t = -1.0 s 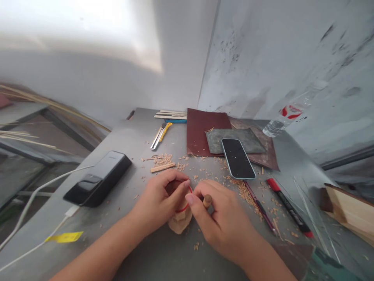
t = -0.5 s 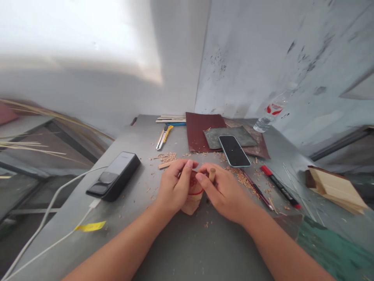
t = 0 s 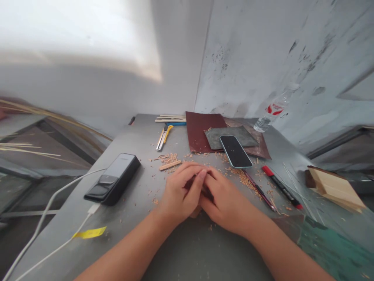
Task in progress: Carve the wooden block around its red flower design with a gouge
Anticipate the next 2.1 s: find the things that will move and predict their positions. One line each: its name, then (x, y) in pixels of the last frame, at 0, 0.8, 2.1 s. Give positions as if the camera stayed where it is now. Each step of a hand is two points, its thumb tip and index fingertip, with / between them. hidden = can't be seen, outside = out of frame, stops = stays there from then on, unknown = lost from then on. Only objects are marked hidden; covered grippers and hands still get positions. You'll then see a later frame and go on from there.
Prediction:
wooden block with red flower design: (195, 205) (194, 204) (185, 195)
wooden-handled gouge: (213, 182) (211, 193) (209, 201)
left hand: (203, 172)/(210, 170) (201, 167)/(200, 186) (195, 216)/(193, 177)
right hand: (197, 190)/(191, 180) (203, 197)/(197, 197) (227, 204)/(225, 208)

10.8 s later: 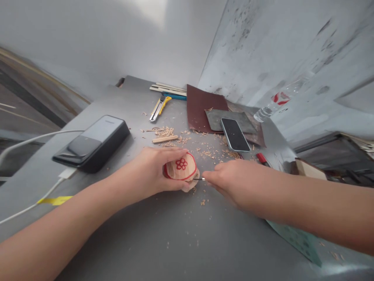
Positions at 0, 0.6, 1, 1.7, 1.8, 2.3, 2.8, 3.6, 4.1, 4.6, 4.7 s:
wooden block with red flower design: (182, 170) (184, 165) (182, 169) (185, 170) (185, 170) (186, 170) (189, 172) stops
wooden-handled gouge: (203, 179) (201, 180) (199, 180) (208, 171) (208, 171) (206, 172) (208, 174) (208, 174) (208, 174) (207, 177) (206, 178)
left hand: (192, 186)/(190, 156) (193, 182)/(189, 159) (189, 182)/(189, 157) (183, 179)/(190, 153) (183, 179)/(189, 152) (183, 178)/(190, 152) (186, 179)/(192, 155) (191, 171)/(193, 157) (188, 179)/(193, 159) (190, 177)/(197, 161) (190, 177)/(196, 161)
right hand: (221, 185)/(216, 188) (217, 183)/(210, 183) (228, 182)/(213, 184) (204, 179)/(193, 157) (203, 179)/(193, 157) (204, 181)/(193, 158) (207, 184)/(195, 158) (206, 184)/(195, 157) (207, 184)/(196, 159) (205, 185)/(193, 161) (204, 186)/(194, 161)

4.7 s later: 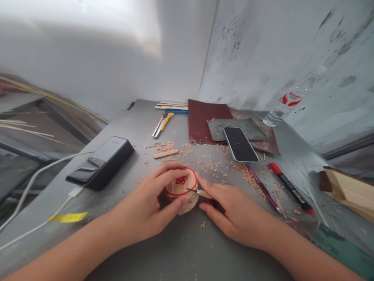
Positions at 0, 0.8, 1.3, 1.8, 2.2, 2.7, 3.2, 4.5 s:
wooden block with red flower design: (183, 190) (181, 190) (179, 188) (178, 188) (177, 188) stops
wooden-handled gouge: (205, 194) (214, 189) (211, 189) (210, 196) (212, 196) (228, 183) (213, 208) (206, 189)
left hand: (184, 194)/(191, 176) (172, 194)/(189, 176) (176, 193)/(186, 170) (175, 195)/(185, 171) (176, 197)/(183, 174) (179, 200)/(185, 179) (182, 201)/(183, 184) (182, 204)/(185, 187)
right hand: (203, 205)/(192, 175) (211, 195)/(198, 178) (214, 195)/(199, 179) (213, 200)/(201, 191) (215, 201)/(209, 199) (227, 186)/(224, 180) (196, 204)/(205, 219) (197, 196)/(208, 207)

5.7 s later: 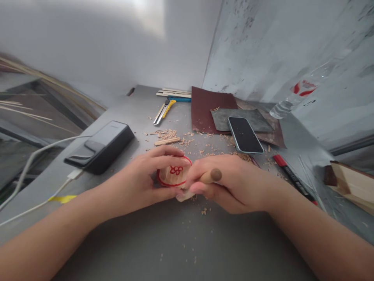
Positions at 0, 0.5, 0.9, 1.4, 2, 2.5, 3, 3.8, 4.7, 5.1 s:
wooden-handled gouge: (205, 178) (223, 172) (228, 170) (209, 177) (213, 168) (203, 176) (206, 179) (206, 175) (223, 167) (217, 170)
right hand: (194, 190)/(200, 201) (202, 184)/(211, 198) (205, 182)/(208, 197) (199, 187)/(203, 201) (204, 177)/(214, 175) (194, 183)/(205, 195) (196, 189)/(208, 199) (197, 187)/(207, 199) (206, 177)/(219, 189) (202, 180)/(213, 193)

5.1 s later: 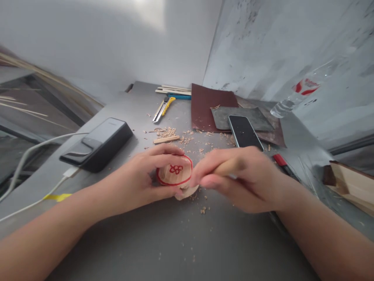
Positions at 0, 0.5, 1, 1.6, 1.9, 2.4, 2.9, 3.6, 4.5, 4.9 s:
wooden-handled gouge: (217, 170) (215, 173) (208, 182) (219, 177) (201, 176) (191, 185) (211, 163) (217, 169) (217, 187) (219, 191)
left hand: (183, 190)/(189, 170) (183, 190)/(189, 169) (183, 190)/(189, 171) (184, 190)/(190, 169) (180, 191)/(187, 171) (177, 188)/(187, 163) (176, 189)/(186, 164) (181, 188)/(189, 163) stops
right hand: (202, 180)/(213, 193) (203, 182)/(215, 198) (194, 191)/(204, 204) (192, 190)/(203, 200) (189, 186)/(196, 197) (177, 192)/(194, 202) (194, 169)/(209, 186) (200, 174)/(201, 188) (198, 195)/(195, 196) (205, 198)/(195, 195)

